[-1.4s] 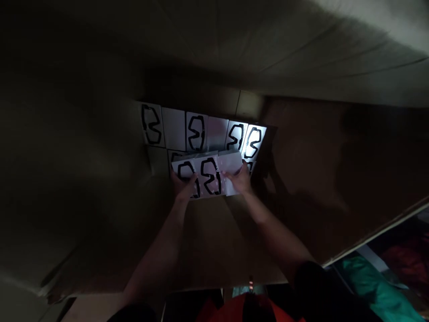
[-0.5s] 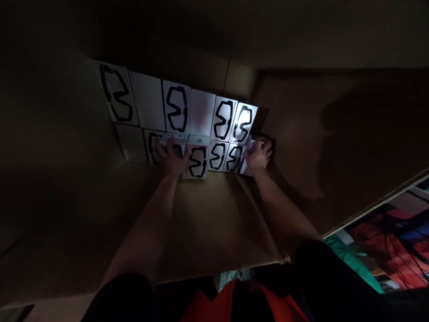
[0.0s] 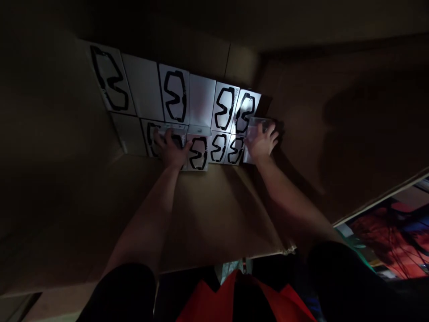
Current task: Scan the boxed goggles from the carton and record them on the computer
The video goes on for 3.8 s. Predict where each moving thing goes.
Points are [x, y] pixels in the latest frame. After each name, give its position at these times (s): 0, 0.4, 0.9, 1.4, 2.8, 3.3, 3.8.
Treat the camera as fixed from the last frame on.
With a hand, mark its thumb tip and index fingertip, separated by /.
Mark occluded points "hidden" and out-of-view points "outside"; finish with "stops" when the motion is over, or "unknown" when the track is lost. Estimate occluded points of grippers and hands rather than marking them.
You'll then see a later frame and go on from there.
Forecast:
white goggles box: [174, 148] [178, 148] [175, 147] [176, 147] [173, 149] [176, 147] [196, 136]
white goggles box: [197, 151] [195, 151] [195, 152] [198, 150] [280, 103] [261, 120] [267, 114]
white goggles box with plain face: [257, 140] [255, 146] [247, 151] [249, 151] stops
left hand: [190, 144]/[172, 130] [192, 145]/[174, 129] [190, 144]/[172, 131] [190, 144]/[172, 130] [187, 145]/[167, 129] [185, 144]/[165, 129] [187, 134]/[167, 119]
right hand: [245, 137]/[257, 125] [248, 132]/[262, 122] [242, 149]/[255, 136] [251, 150]/[254, 137] [293, 71]/[310, 69] [258, 108]/[269, 96] [210, 147]/[216, 127]

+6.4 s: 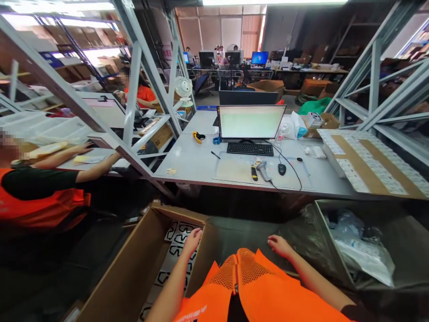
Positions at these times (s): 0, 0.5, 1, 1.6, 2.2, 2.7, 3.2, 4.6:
left hand: [210, 230]/[207, 231] [179, 253]/[178, 256] [215, 169]/[210, 165] stops
right hand: [267, 241]/[267, 242] [296, 190]/[296, 188] [277, 174]/[287, 171] [278, 174]/[285, 170] stops

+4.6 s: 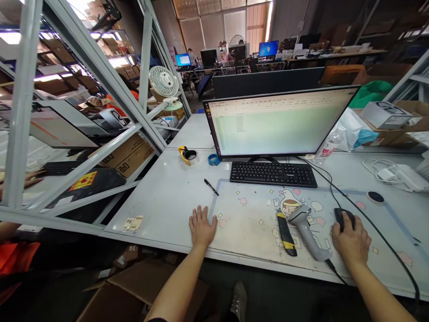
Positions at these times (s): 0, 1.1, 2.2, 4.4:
left hand: [212, 217]/[205, 208] [212, 217]/[205, 207] [212, 216]/[205, 207] outside
right hand: [336, 222]/[344, 213] [336, 223]/[346, 213] [336, 223]/[346, 213] outside

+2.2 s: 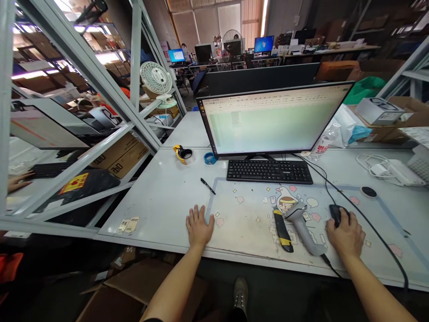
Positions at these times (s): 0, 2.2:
left hand: [209, 216]/[202, 207] outside
right hand: [331, 219]/[341, 209] outside

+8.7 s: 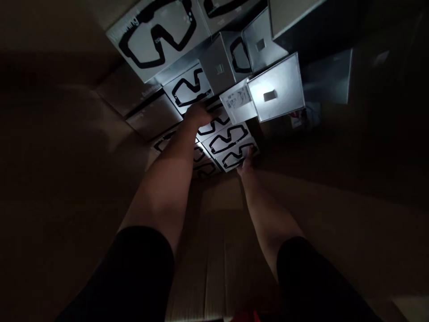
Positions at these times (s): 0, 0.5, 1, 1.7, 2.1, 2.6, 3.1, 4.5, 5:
white goggles box: [214, 122] [159, 161] hidden outside outside outside outside outside outside
white goggles box: [227, 139] [196, 254] hidden hidden hidden outside outside outside outside
white goggles box: [238, 156] [258, 213] hidden hidden hidden hidden outside outside outside
left hand: [221, 113]/[212, 105] [143, 171]/[127, 154] unknown
right hand: [252, 148]/[243, 146] [271, 186]/[261, 188] unknown

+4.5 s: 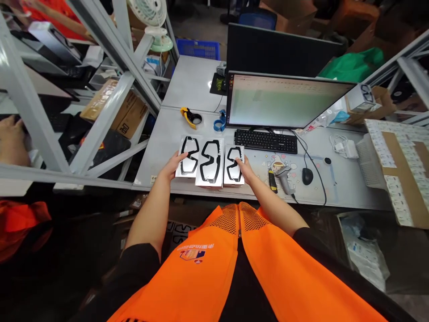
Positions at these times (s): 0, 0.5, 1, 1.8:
white goggles box: [189, 156] [228, 163] [272, 171] [266, 201]
gray barcode scanner: [284, 176] [283, 175] [280, 174] [308, 173]
right hand: [235, 157]/[240, 153] [289, 179]/[298, 174] [282, 182]/[288, 171] [313, 182]/[307, 176]

